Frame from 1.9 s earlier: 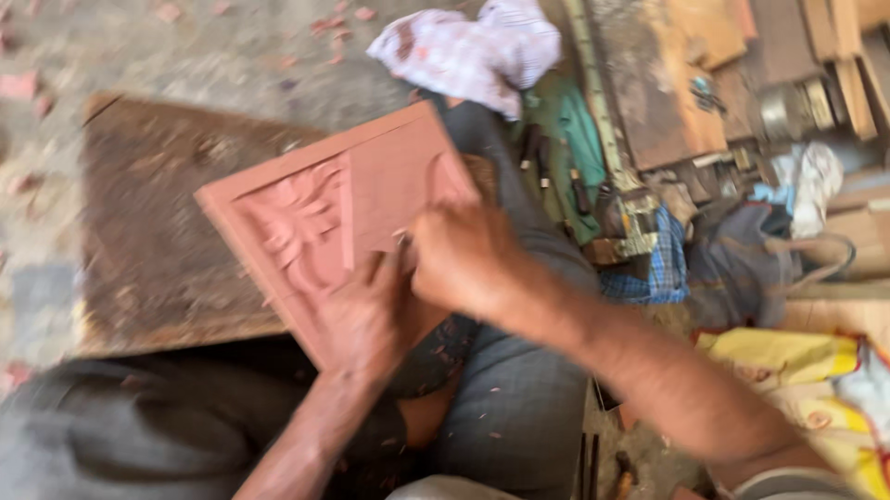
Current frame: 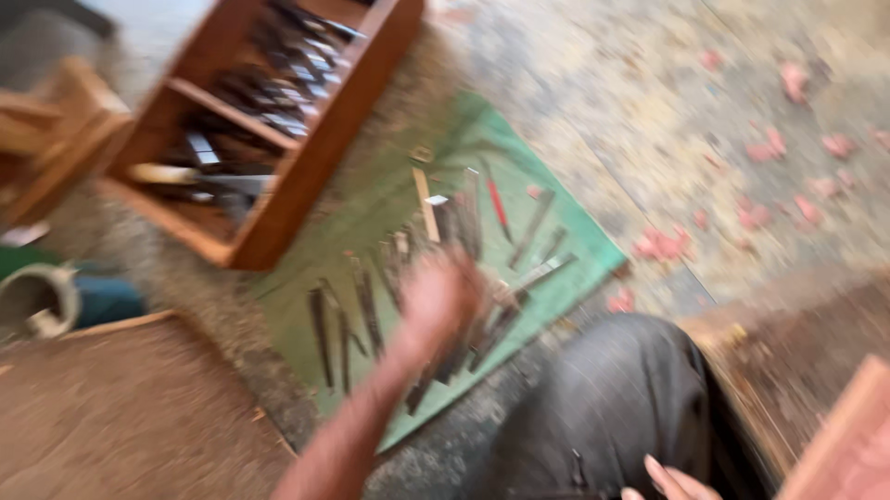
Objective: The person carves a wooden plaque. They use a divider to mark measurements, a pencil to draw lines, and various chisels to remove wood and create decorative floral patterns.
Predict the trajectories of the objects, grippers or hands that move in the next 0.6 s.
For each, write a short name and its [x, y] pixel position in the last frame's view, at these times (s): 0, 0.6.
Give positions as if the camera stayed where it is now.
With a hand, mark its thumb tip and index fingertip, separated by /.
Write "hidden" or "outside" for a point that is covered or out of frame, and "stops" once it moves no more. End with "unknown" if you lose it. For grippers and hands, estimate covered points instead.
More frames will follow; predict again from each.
left hand: [469, 314]/[457, 311] [520, 327]/[522, 309]

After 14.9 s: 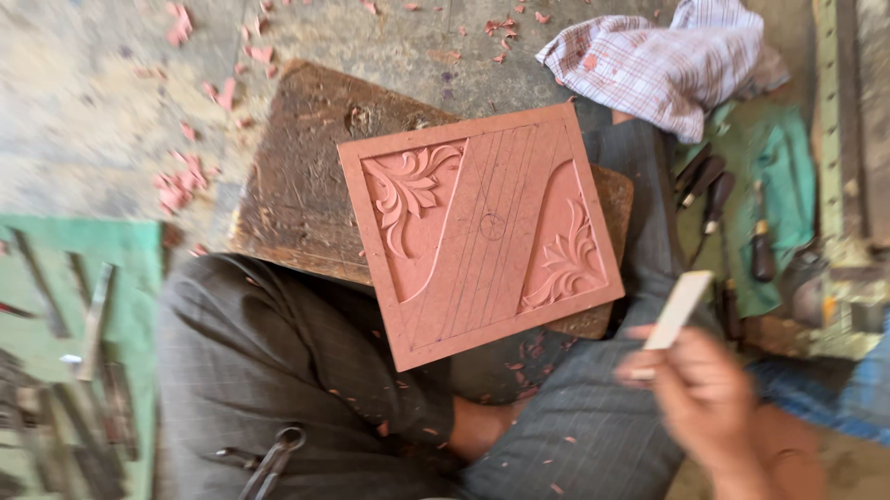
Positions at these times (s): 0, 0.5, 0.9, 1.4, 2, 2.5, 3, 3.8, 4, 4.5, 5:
metal spring divider: [271, 464] [250, 451] [343, 471] [463, 477] [501, 466] [369, 364] [387, 333] [400, 344] [401, 345] [431, 261] [441, 244]
small steel ruler: [673, 319] outside outside hidden hidden hidden hidden hidden hidden hidden hidden
left hand: outside/[268, 480] [242, 490]/[210, 466] outside/[324, 495] outside/[429, 496] outside/[483, 457] [427, 367]/[412, 364] [431, 325]/[423, 329] [438, 332]/[428, 341] [438, 335]/[429, 344] [464, 255]/[450, 266] [472, 243]/[467, 258]
right hand: [653, 356]/[640, 333] [646, 461]/[647, 448] [646, 428]/[653, 422] [644, 432]/[643, 408] [500, 458]/[497, 420] [674, 404]/[708, 377] [653, 390]/[671, 386] stops

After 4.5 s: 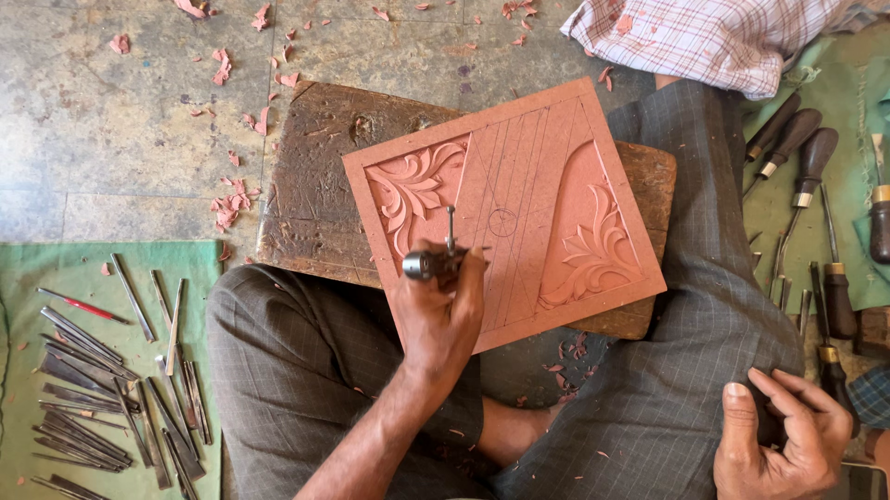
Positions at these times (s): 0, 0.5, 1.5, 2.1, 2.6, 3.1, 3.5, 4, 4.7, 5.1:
metal spring divider: [444, 261] [452, 243] [457, 245] [462, 243] [457, 238] [460, 238] [484, 230] [518, 218] [537, 225] [537, 227]
left hand: [475, 254]/[461, 266] [482, 241]/[478, 257] [486, 238]/[478, 252] [486, 239]/[480, 250] [485, 238]/[481, 252] [486, 241]/[479, 248] [489, 244]/[482, 239] [507, 244]/[498, 231] [527, 238]/[532, 232] [518, 255]/[524, 238]
right hand: [735, 395]/[751, 393] [734, 393]/[752, 393] [734, 395]/[751, 395] [732, 395]/[748, 390] [733, 395]/[749, 389] [732, 392]/[748, 387] [729, 389]/[748, 386] [732, 384]/[750, 377] [569, 229]/[523, 202] [567, 234]/[550, 225]

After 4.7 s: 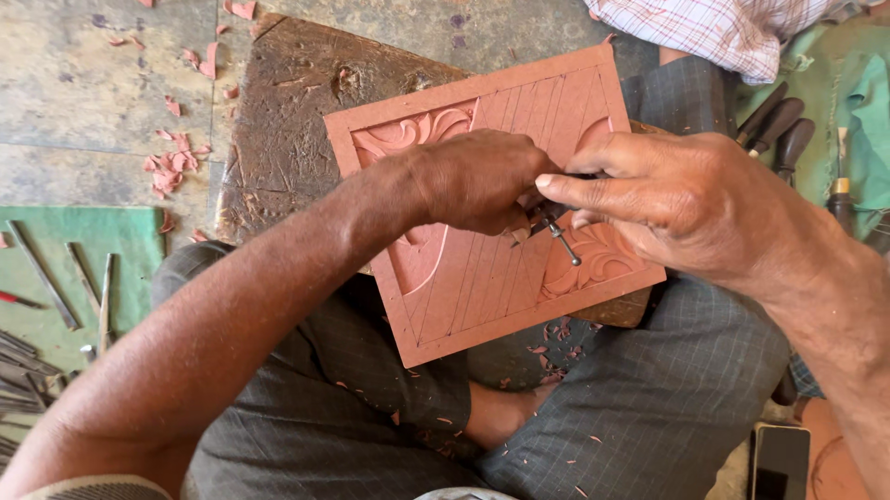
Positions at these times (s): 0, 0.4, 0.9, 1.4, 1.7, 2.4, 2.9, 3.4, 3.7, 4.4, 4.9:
metal spring divider: [548, 208] [548, 211] [528, 207] [525, 209] [525, 216] [536, 216] [539, 220] [539, 216] [543, 221] [542, 210] [534, 238]
left hand: [529, 220]/[535, 213] [521, 238]/[529, 220] [460, 137]/[462, 129] [460, 194]/[461, 185] [477, 229]/[488, 211] [512, 231]/[515, 223] [495, 237]/[510, 231] [517, 238]/[528, 225] [417, 147]/[413, 156] [118, 86]/[124, 90] [116, 82]/[124, 92]
right hand: [590, 217]/[545, 185] [586, 221]/[570, 211] [550, 207]/[570, 188] [537, 213]/[551, 184] [540, 222]/[555, 197] [537, 185]/[555, 180] [515, 88]/[512, 129] [521, 242]/[543, 195] [549, 231]/[567, 216] [561, 210]/[601, 203] [551, 217]/[612, 214]

